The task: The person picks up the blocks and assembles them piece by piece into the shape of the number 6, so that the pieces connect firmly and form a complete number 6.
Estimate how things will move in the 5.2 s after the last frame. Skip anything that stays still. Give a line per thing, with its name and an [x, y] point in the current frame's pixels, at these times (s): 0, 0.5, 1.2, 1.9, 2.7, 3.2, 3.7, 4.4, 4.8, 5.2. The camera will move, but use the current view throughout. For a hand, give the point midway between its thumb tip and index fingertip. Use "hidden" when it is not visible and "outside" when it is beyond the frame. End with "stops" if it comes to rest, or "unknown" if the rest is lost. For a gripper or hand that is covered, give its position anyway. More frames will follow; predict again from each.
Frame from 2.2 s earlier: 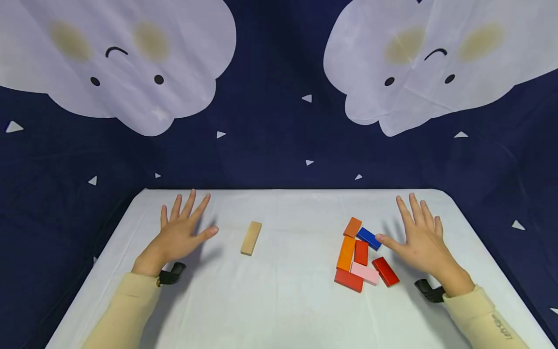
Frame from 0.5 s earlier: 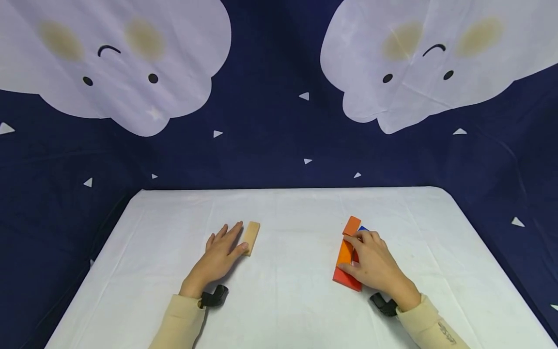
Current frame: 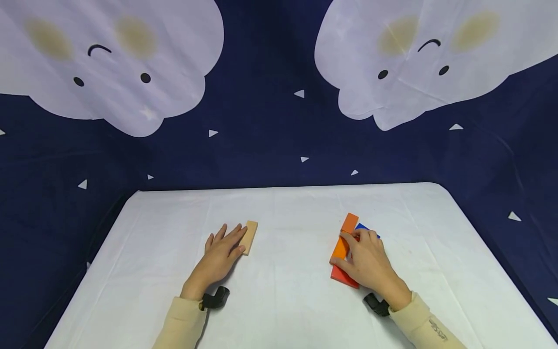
bright orange long block: [341, 249] [340, 249] [340, 247] [323, 238] [301, 227] [291, 224] [282, 219] [272, 213] [265, 210] [261, 207]
right hand: [337, 248] [338, 247] [339, 246] [322, 239] [300, 228] [291, 224] [281, 218] [271, 213] [264, 209] [260, 206]

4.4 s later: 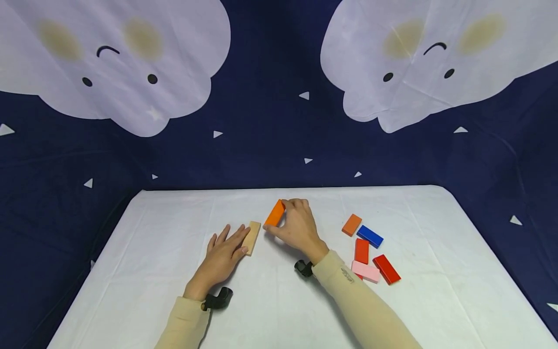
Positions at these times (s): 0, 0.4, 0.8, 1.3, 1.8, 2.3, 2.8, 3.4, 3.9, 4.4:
bright orange long block: [276, 214] [269, 211] [265, 208] stops
right hand: [274, 214] [268, 210] [264, 207] [261, 205] [262, 205] [263, 206] [263, 208] [264, 207] [274, 201] [297, 201]

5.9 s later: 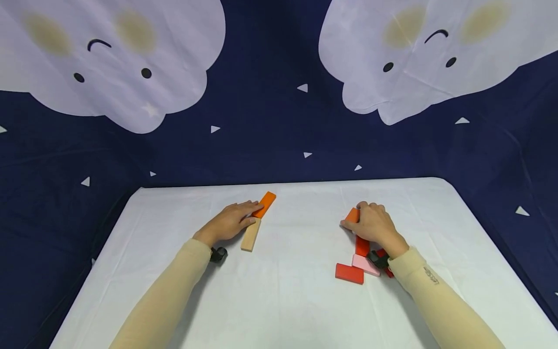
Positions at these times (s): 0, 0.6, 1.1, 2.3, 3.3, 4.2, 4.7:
salmon orange block: [352, 216] [349, 216] [334, 217] [286, 239] [258, 254] [246, 260] [246, 262]
right hand: [352, 216] [349, 216] [333, 218] [283, 240] [255, 254] [242, 262] [242, 263]

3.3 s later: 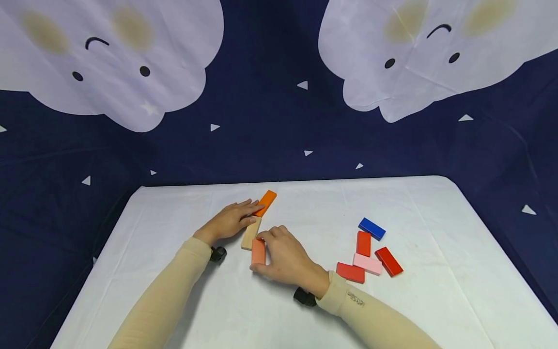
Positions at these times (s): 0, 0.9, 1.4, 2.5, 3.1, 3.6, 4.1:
salmon orange block: [258, 253] [245, 259] [246, 261] stops
right hand: [255, 254] [242, 261] [242, 262] [244, 263] [263, 249] [291, 243] [320, 249]

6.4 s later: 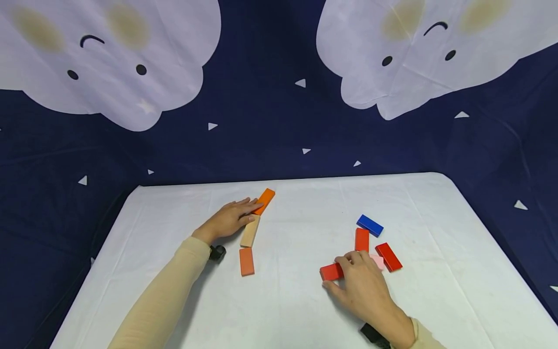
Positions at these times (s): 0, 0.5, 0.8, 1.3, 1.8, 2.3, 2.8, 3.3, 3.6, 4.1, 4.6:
coral red block: [333, 271] [316, 272] [305, 273] [287, 275] [274, 279] [265, 280] [259, 283] stops
right hand: [331, 275] [314, 276] [303, 277] [287, 279] [275, 283] [266, 284] [261, 286] [265, 287] [263, 286] [263, 288] [274, 285]

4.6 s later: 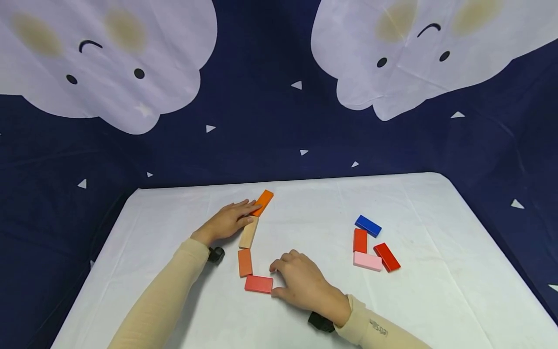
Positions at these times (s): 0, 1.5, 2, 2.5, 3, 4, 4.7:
pink block: [367, 261] [367, 261] [364, 260] [365, 265] [366, 267] [357, 267] [333, 270]
right hand: [272, 285] [361, 260] [369, 262] [370, 266] [367, 267] [358, 268] [332, 273]

